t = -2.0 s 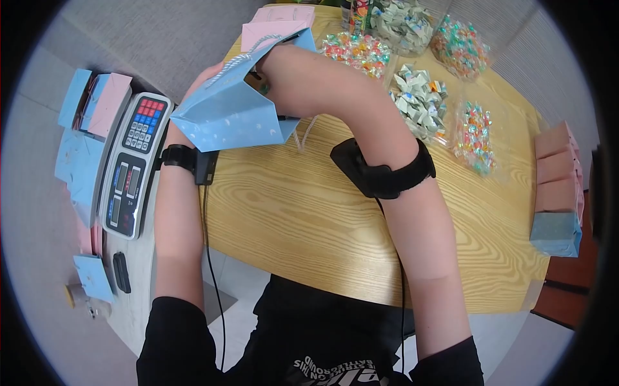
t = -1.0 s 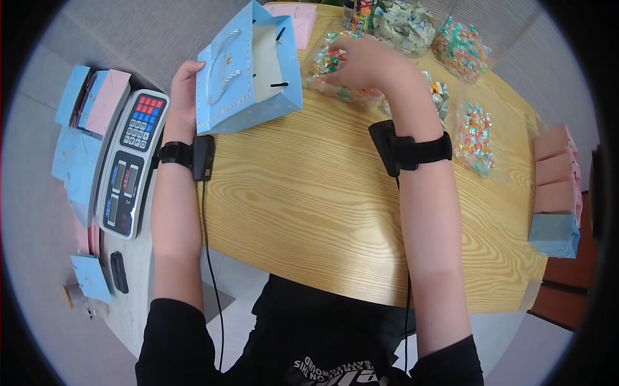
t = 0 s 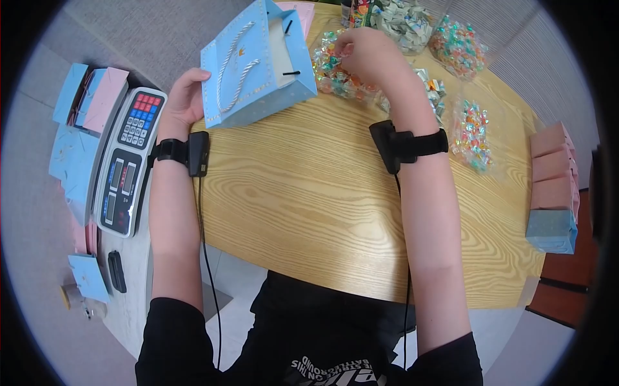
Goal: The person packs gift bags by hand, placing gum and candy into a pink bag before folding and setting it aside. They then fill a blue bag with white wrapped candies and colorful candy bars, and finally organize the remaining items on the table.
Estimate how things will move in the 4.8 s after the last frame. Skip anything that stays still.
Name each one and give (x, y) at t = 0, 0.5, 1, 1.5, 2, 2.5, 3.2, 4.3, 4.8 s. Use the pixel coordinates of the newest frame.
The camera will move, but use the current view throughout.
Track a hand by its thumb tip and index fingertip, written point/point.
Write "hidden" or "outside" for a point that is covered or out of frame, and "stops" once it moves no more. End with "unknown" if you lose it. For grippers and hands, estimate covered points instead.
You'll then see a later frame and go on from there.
blue paper gift bag: (256, 68) (252, 71) (255, 73) (254, 77) (252, 79) (223, 51) (233, 59) (245, 68) (246, 64)
clear tray of colorful candies: (344, 69) (344, 69) (344, 69) (344, 69) (344, 69) (344, 69) (344, 69) (355, 81) (366, 83)
handful of colorful candies: (345, 50) (360, 31) (342, 13) hidden hidden hidden hidden hidden hidden
left hand: (202, 72)/(226, 65) (207, 66)/(228, 70) (212, 61)/(234, 68) (222, 63)/(237, 69) (222, 64)/(237, 69) (217, 61)/(241, 71) (220, 55)/(243, 71) (242, 60)/(253, 77) (226, 65)/(247, 70)
right hand: (348, 59)/(342, 49) (348, 38)/(352, 34) (320, 16)/(319, 17) (275, 49)/(279, 48) (266, 62)/(268, 58) (342, 45)/(351, 31) (349, 65)/(347, 52) (338, 86)/(337, 58) (350, 81)/(347, 58)

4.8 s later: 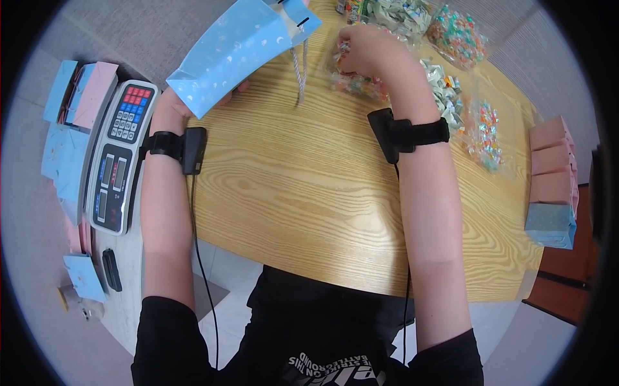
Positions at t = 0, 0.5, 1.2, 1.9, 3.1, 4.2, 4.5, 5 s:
blue paper gift bag: (238, 52) (243, 55) (240, 59) (241, 76) (247, 64) stops
handful of colorful candies: (343, 48) (357, 35) (315, 18) hidden hidden hidden hidden hidden
handful of colorful candies: hidden hidden hidden hidden hidden hidden (352, 46) (367, 43)
left hand: (217, 53)/(239, 58) (229, 64)/(242, 66) (215, 50)/(233, 66) (223, 66)/(231, 57) (229, 52)/(240, 56) (244, 68)/(247, 70) (247, 71)/(248, 73) (249, 75)/(248, 76)
right hand: (346, 68)/(343, 45) (359, 44)/(357, 33) (324, 28)/(320, 28) (270, 87)/(265, 71) (321, 25)/(315, 23) (354, 71)/(353, 46) (362, 65)/(354, 48) (360, 57)/(362, 41)

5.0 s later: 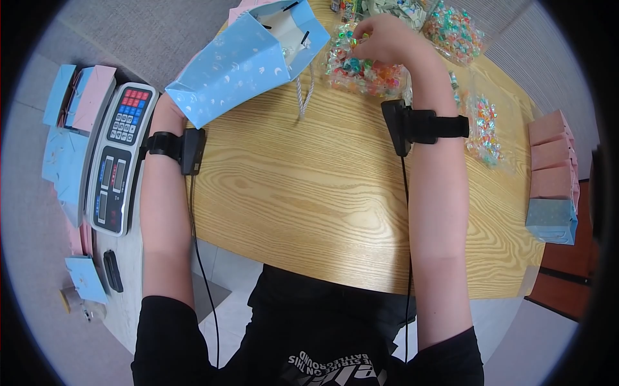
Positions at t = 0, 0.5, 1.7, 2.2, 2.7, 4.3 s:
handful of colorful candies: (362, 41) (371, 21) hidden hidden hidden hidden
left hand: (245, 76)/(243, 77) (246, 80)/(244, 80) (250, 74)/(252, 77) (234, 67)/(249, 74) (210, 51)/(229, 62) (210, 56)/(222, 64)
right hand: (355, 54)/(357, 39) (365, 35)/(369, 28) (262, 59)/(258, 50) (251, 68)/(235, 60) (357, 18)/(348, 7) (353, 59)/(349, 40)

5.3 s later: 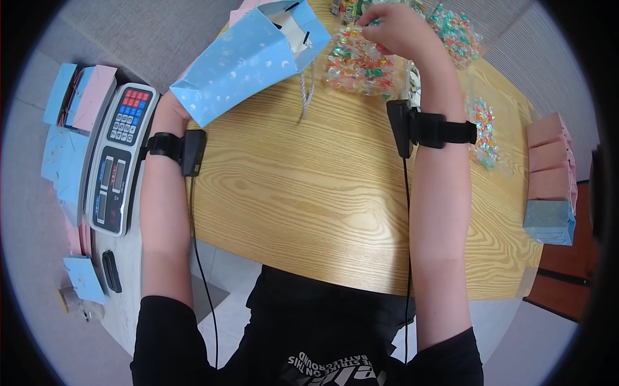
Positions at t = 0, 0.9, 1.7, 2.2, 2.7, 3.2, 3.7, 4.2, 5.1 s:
blue paper gift bag: (248, 62) hidden hidden hidden hidden hidden hidden hidden (243, 79)
handful of colorful candies: (372, 24) (304, 19) (297, 26) hidden hidden hidden hidden hidden hidden
handful of colorful candies: hidden hidden hidden hidden hidden hidden (359, 44) (372, 21) hidden
right hand: (368, 32)/(367, 28) (297, 34)/(294, 28) (263, 41)/(252, 42) (263, 68)/(243, 60) (355, 70)/(355, 37) (357, 74)/(350, 45) (361, 61)/(357, 46) (367, 33)/(368, 25) (269, 80)/(248, 75)

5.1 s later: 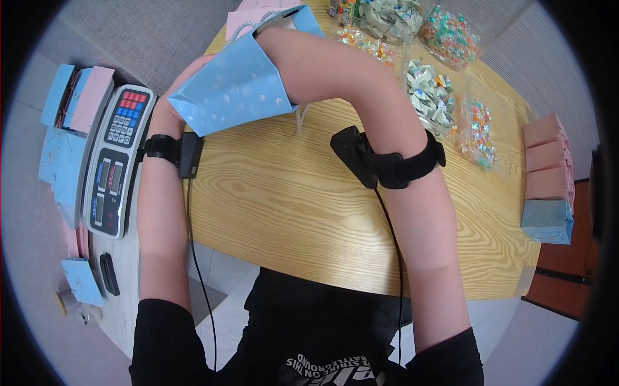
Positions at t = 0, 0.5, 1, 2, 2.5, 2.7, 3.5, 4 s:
blue paper gift bag: (240, 81) (242, 78) (238, 78) (245, 65) (244, 66) (244, 66) (238, 72) (238, 73)
handful of colorful candies: hidden hidden hidden hidden hidden (350, 50) (300, 24) hidden
right hand: (267, 82)/(246, 77) (284, 71)/(269, 61) (270, 80)/(251, 68) (338, 69)/(341, 48) (352, 58)/(350, 49) (357, 54)/(355, 50) (293, 31)/(287, 29) (273, 59)/(260, 49)

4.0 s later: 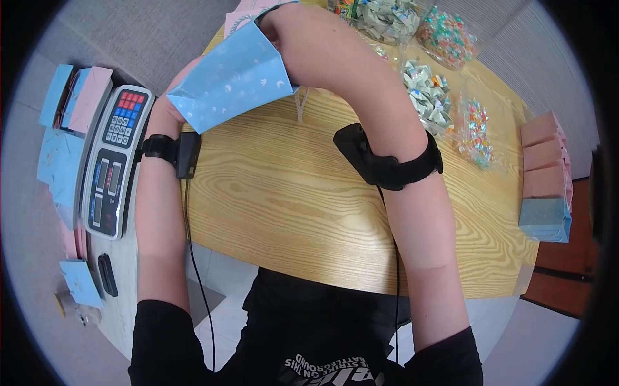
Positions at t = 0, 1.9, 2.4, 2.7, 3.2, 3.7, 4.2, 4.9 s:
handful of colorful candies: hidden hidden hidden (342, 50) (353, 36) (358, 35) (363, 34) (267, 48)
right hand: (271, 59)/(258, 50) (341, 81)/(335, 47) (345, 77)/(338, 59) (343, 70)/(341, 47) (348, 47)/(349, 29) (357, 48)/(355, 27) (361, 46)/(357, 25) (261, 67)/(247, 48)

